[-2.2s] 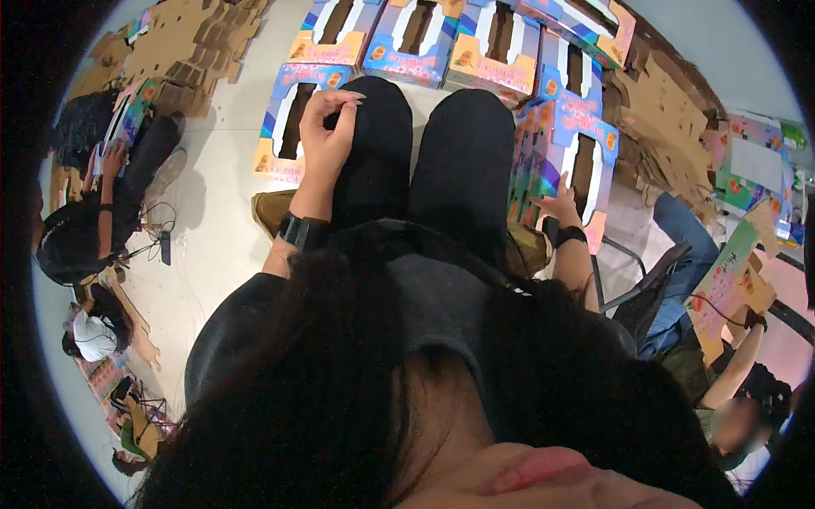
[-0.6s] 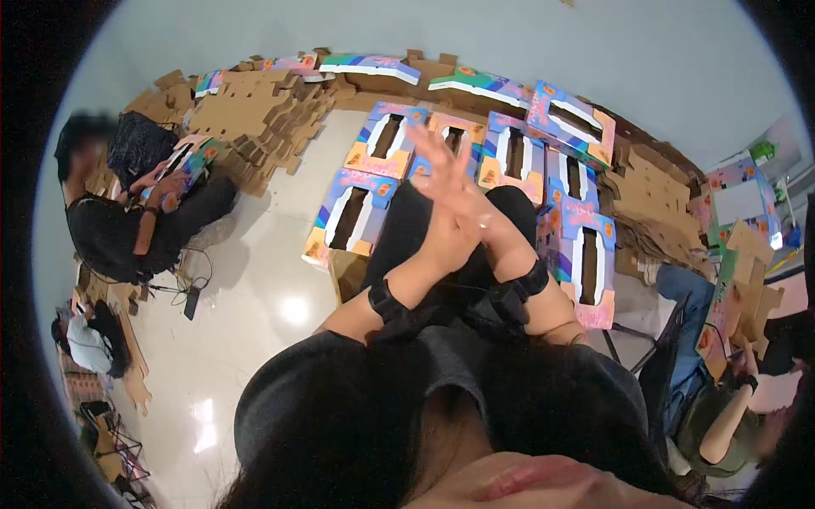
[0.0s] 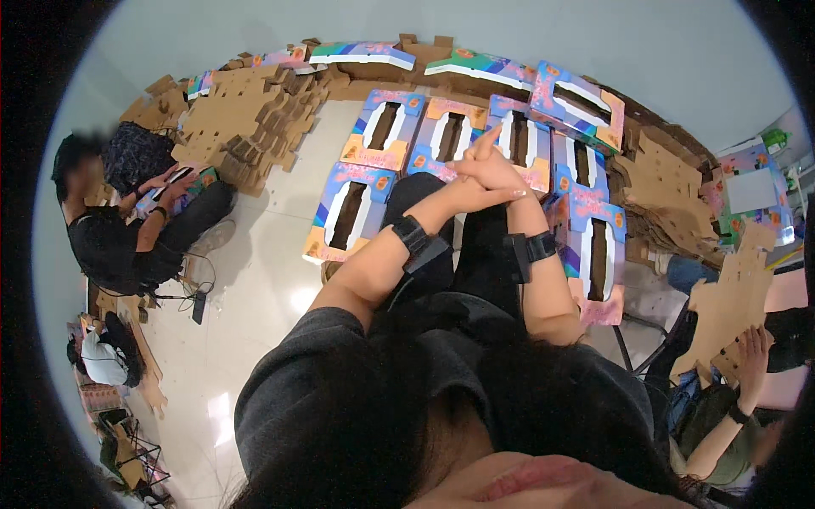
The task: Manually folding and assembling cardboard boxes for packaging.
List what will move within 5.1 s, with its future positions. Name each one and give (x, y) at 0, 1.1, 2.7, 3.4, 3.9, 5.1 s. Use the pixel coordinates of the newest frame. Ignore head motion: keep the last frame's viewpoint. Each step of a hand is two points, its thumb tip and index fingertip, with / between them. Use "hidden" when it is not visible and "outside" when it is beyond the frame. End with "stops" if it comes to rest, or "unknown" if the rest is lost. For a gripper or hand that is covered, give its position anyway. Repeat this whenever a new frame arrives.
colorful peach-print cardboard box: (348, 214) (348, 214) (376, 144) (376, 146) (402, 119) (470, 124)
left hand: (513, 195)/(503, 135) (456, 158)/(443, 142) (420, 180)/(398, 156) (417, 176)/(396, 162) (411, 132)/(389, 124) (497, 269)/(482, 236)
right hand: (449, 161)/(460, 163) (421, 168)/(412, 175) (392, 227)/(390, 226) (385, 226)/(384, 227) (379, 238)/(367, 229) (633, 231)/(656, 179)

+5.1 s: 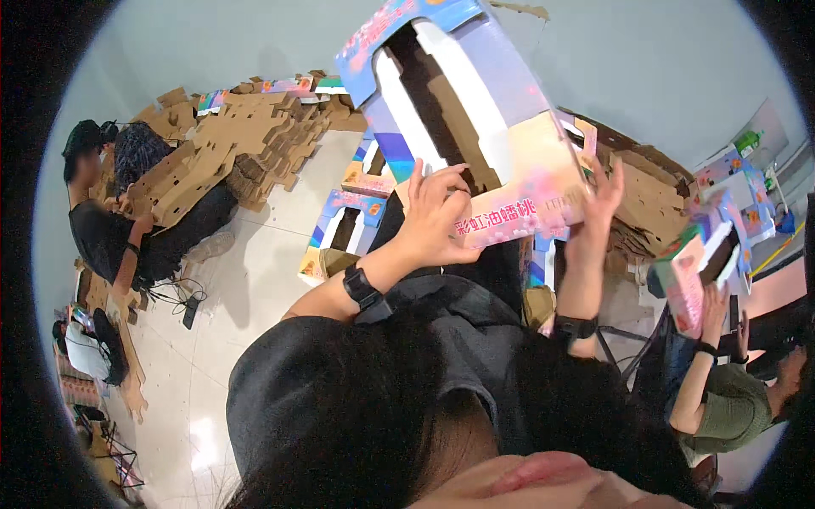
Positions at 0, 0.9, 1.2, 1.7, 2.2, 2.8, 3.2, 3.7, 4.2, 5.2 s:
colorful peach-print cardboard box: (452, 121) (363, 189) (354, 233) (364, 225) (363, 221) (222, 135) (333, 158) (413, 170) (568, 169) (578, 267)
left hand: (478, 243)/(463, 210) (349, 276)/(278, 208) (328, 262)/(310, 173) (341, 258)/(323, 183) (328, 254)/(306, 186) (241, 209)/(212, 187) (260, 203)/(286, 177) (369, 201)/(381, 196) (436, 188)/(420, 168) (406, 197)/(410, 194)
right hand: (586, 191)/(606, 157) (470, 254)/(546, 155) (464, 276)/(509, 160) (456, 263)/(515, 160) (450, 262)/(506, 168) (455, 276)/(461, 210) (485, 283)/(473, 195) (508, 223)/(506, 203) (618, 231)/(606, 219) (593, 316)/(581, 313)

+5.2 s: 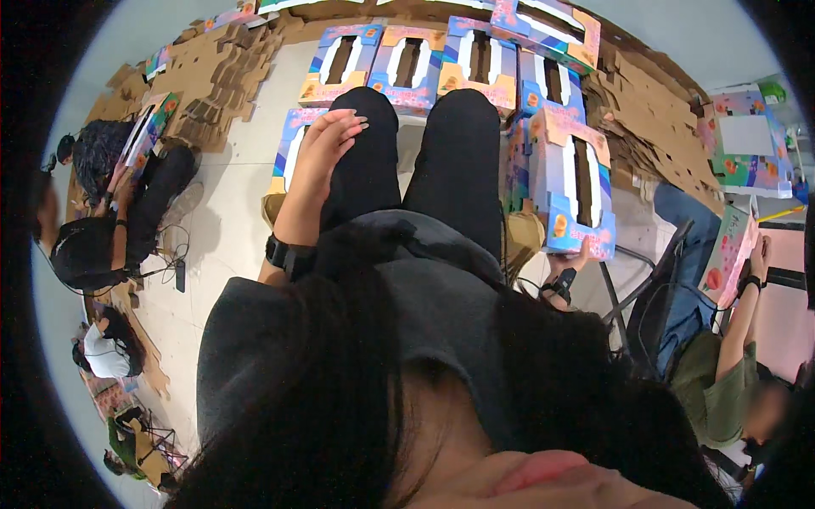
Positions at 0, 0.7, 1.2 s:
right hand: (590, 240)/(577, 231) (575, 240)/(559, 246) (561, 235)/(563, 244)

